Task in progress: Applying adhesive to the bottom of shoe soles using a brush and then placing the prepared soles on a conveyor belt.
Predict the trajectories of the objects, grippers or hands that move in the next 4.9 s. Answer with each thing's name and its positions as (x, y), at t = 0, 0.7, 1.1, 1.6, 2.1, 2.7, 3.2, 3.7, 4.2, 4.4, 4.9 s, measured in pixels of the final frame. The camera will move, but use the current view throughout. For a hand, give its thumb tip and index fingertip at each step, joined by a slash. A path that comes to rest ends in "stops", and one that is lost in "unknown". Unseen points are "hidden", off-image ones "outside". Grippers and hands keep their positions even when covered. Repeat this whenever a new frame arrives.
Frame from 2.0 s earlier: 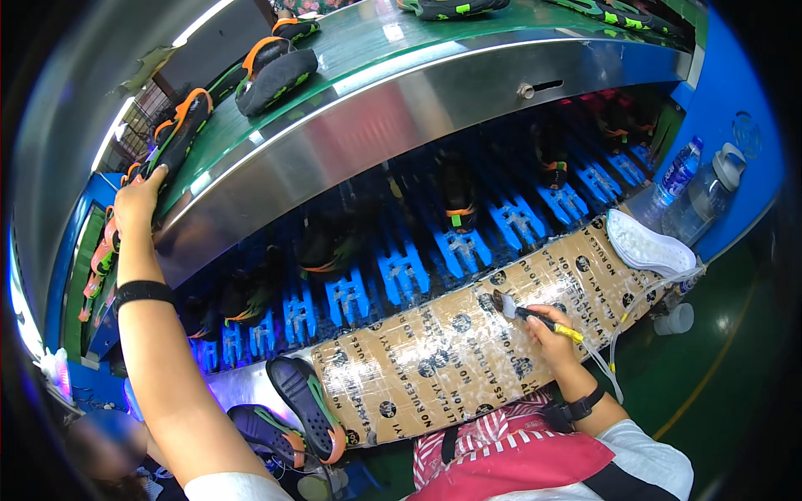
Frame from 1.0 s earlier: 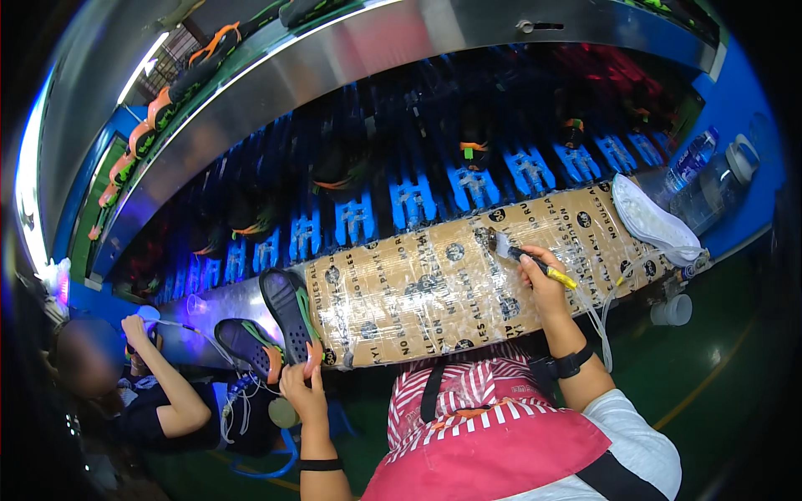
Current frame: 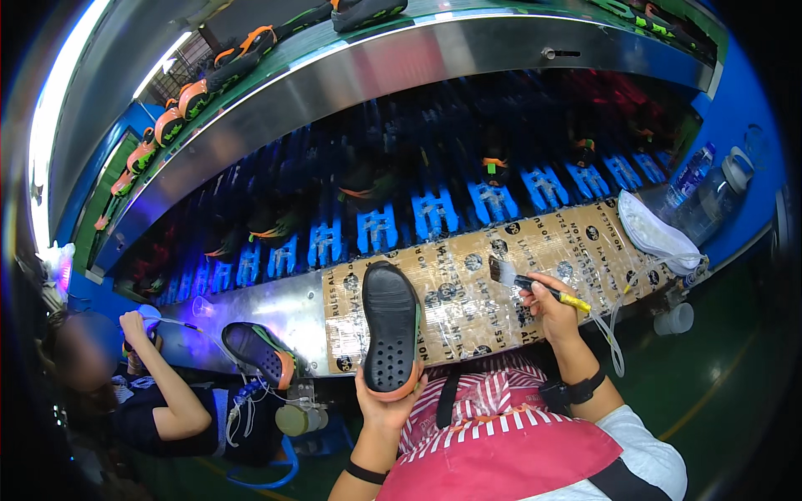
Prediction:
glue brush with black and yellow handle: (539, 288) (476, 328) (427, 373) (444, 365) (431, 386) (457, 370) (451, 388) (456, 399) (458, 385) (457, 398) (457, 385)
black sole with orange and green trim: (391, 329) (416, 327) (411, 318) (391, 319) (371, 300) (343, 298) (351, 292) (404, 296) (453, 323) (455, 331) (449, 331)
left hand: (365, 363)/(396, 350) (402, 347)/(444, 332) (406, 352)/(438, 335) (385, 345)/(421, 325) (369, 344)/(411, 315) (339, 333)/(377, 301) (340, 332)/(381, 307) (366, 327)/(397, 310) (408, 328)/(426, 329) (413, 331)/(430, 331) (410, 332)/(425, 336)
right hand: (536, 285)/(530, 275) (460, 334)/(458, 315) (425, 367)/(417, 349) (429, 367)/(426, 350) (422, 386)/(417, 367) (440, 385)/(431, 369) (439, 396)/(432, 380) (446, 410)/(431, 394) (445, 399)/(430, 383) (447, 405)/(430, 395) (447, 404)/(431, 392)

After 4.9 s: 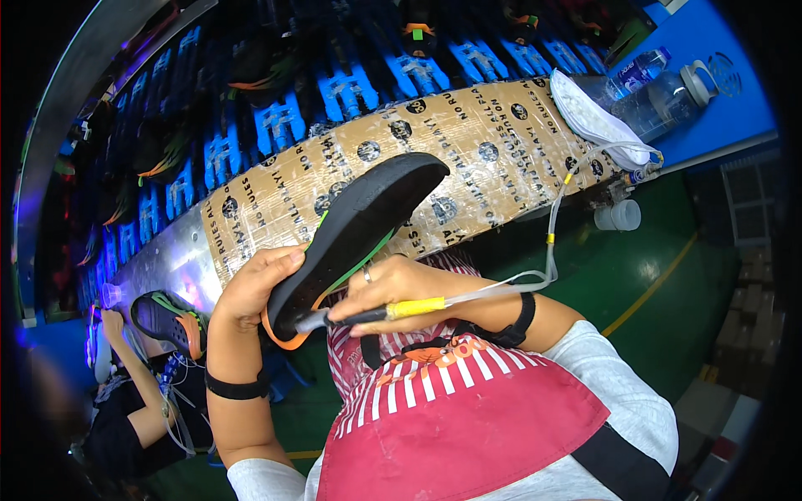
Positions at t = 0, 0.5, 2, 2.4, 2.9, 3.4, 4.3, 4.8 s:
glue brush with black and yellow handle: (371, 314) (413, 237) (344, 202) (341, 218) (313, 294) (336, 306) (376, 332) (384, 336)
black sole with orange and green trim: (351, 243) (220, 240) (324, 253) (307, 244) (288, 204) (240, 221) (228, 198) (311, 210)
left hand: (300, 255)/(322, 255) (211, 268)/(229, 226) (287, 293)/(331, 257) (275, 287)/(311, 247) (278, 277)/(311, 218) (231, 288)/(272, 219) (194, 281)/(230, 212) (234, 248)/(272, 211)
right hand: (364, 340)/(341, 329) (404, 258)/(387, 231) (328, 206)/(333, 181) (318, 225)/(320, 200) (305, 288)/(300, 266) (323, 330)/(306, 304) (363, 348)/(338, 333) (382, 337)/(350, 339)

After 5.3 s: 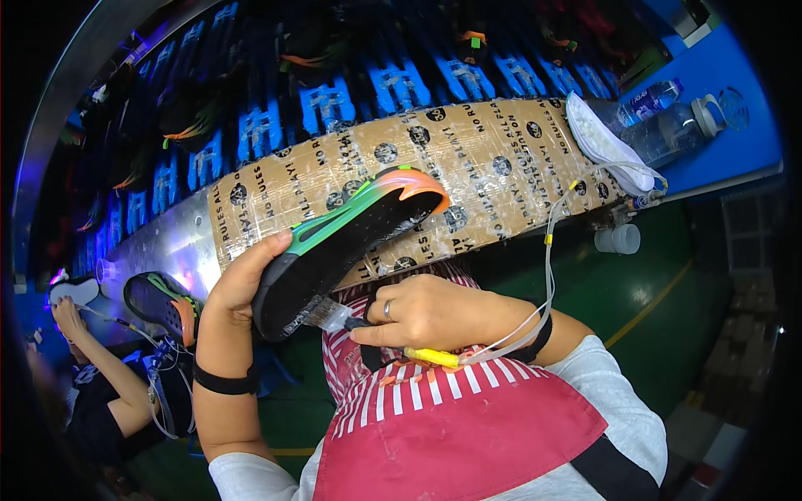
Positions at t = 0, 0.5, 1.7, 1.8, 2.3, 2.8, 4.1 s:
glue brush with black and yellow handle: (382, 338) (390, 291) (414, 218) (414, 217) (444, 189) (492, 174) (345, 295)
black sole with orange and green trim: (345, 248) (340, 250) (229, 258) stops
black sole with orange and green trim: (160, 306) (160, 306) (160, 306) (160, 306) (150, 260) (299, 233) (322, 213)
left hand: (285, 230)/(307, 224) (278, 254)/(308, 248) (188, 333)/(205, 332) (182, 338)/(199, 327) (189, 329)/(191, 300) (273, 268)/(313, 249) (313, 275)/(347, 246)
right hand: (391, 335)/(361, 330) (375, 310)/(362, 291) (398, 231)/(392, 208) (399, 228)/(394, 206) (430, 195)/(425, 177) (482, 175)/(476, 156) (347, 294)/(329, 262)

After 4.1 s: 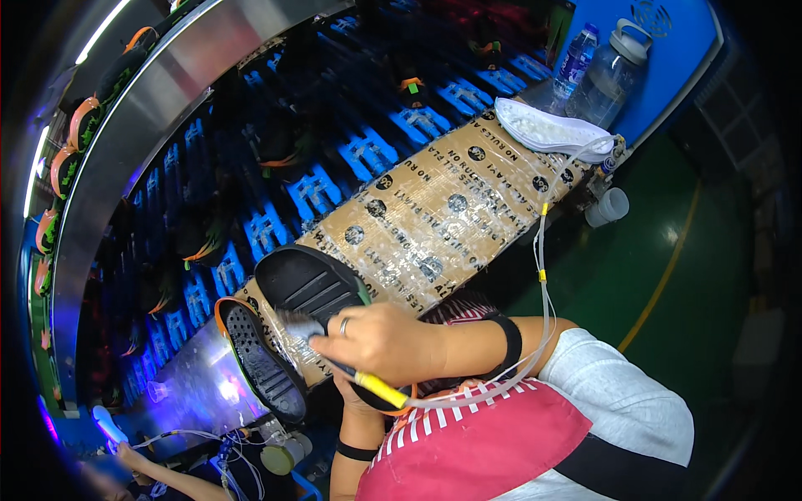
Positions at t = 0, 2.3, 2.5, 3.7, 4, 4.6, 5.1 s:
glue brush with black and yellow handle: (341, 363) (383, 376) (393, 393) (407, 389) (407, 374) (406, 287) (349, 287)
black sole with orange and green trim: (320, 301) (239, 315) (250, 314) (365, 326) (338, 312) (309, 338) (340, 337)
left hand: (328, 352)/(349, 320) (252, 368)/(287, 319) (256, 369)/(290, 324) (330, 340)/(347, 328) (305, 326)/(328, 320) (283, 370)/(311, 329) (314, 370)/(358, 327)
right hand: (344, 362)/(321, 343) (378, 399)/(351, 388) (387, 409)/(359, 401) (403, 400)/(381, 405) (406, 394)/(380, 389) (393, 300)/(377, 282) (331, 294)/(329, 278)

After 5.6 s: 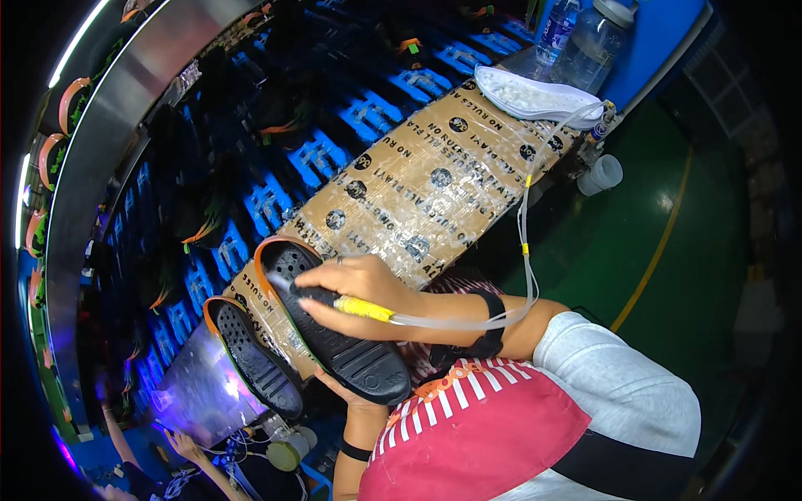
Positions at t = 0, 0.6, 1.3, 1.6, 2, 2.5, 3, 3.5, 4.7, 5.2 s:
glue brush with black and yellow handle: (332, 299) (319, 327) (309, 317) (317, 353) (334, 377) (354, 380) (375, 383) (396, 376) (402, 381) (401, 362)
black sole with orange and green trim: (332, 326) (318, 315) (316, 310) (300, 297) (267, 313) (242, 327) (226, 331) (264, 301) (329, 335) (319, 330)
left hand: (309, 369)/(331, 323) (309, 367)/(325, 316) (306, 366)/(324, 322) (290, 355)/(308, 308) (277, 358)/(297, 306) (252, 377)/(264, 311) (228, 388)/(239, 316) (232, 362)/(253, 309) (285, 325)/(308, 318) (274, 332)/(301, 321)
right hand: (310, 312)/(305, 289) (311, 332)/(304, 314) (305, 327)/(303, 311) (318, 353)/(317, 339) (326, 382)/(310, 363) (350, 405)/(320, 389) (368, 396)/(337, 394) (390, 387)/(362, 391) (408, 376)/(379, 383) (393, 378)/(374, 368)

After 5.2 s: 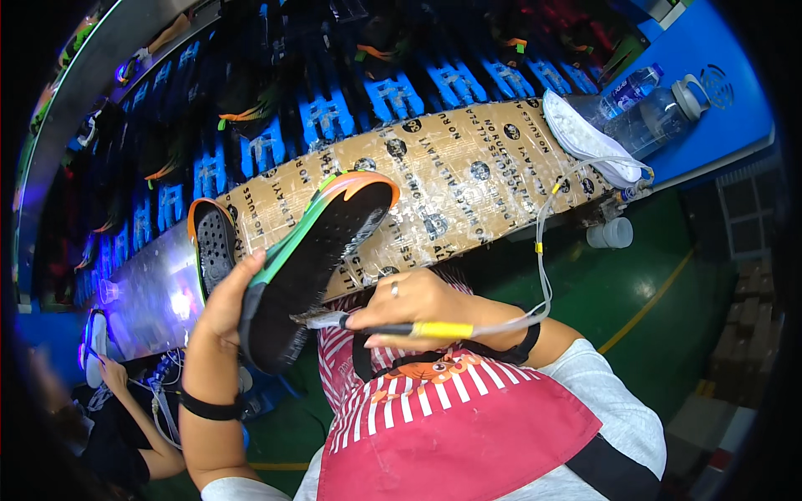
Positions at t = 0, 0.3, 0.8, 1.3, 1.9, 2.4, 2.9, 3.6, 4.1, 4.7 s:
glue brush with black and yellow handle: (388, 328) (403, 251) (404, 219) (436, 178) (455, 169) (479, 159) (452, 153) (443, 151) (441, 167) (450, 170)
black sole with orange and green trim: (215, 250) (215, 250) (215, 250) (215, 250) (215, 250) (215, 250) (215, 250) (215, 250) (215, 250) (181, 261)
black sole with orange and green trim: (313, 266) (344, 268) (302, 244) (297, 256) stops
left hand: (260, 251)/(291, 252) (292, 271)/(325, 264) (258, 277)/(293, 251) (227, 337)/(209, 294) unknown
right hand: (374, 342)/(359, 325) (384, 264)/(374, 252) (384, 230)/(381, 203) (422, 181)/(417, 164) (438, 172)/(433, 156) (462, 162)/(461, 145) (439, 158)/(437, 142) (425, 156)/(422, 142) (434, 163)/(427, 155) (439, 163)/(432, 157)

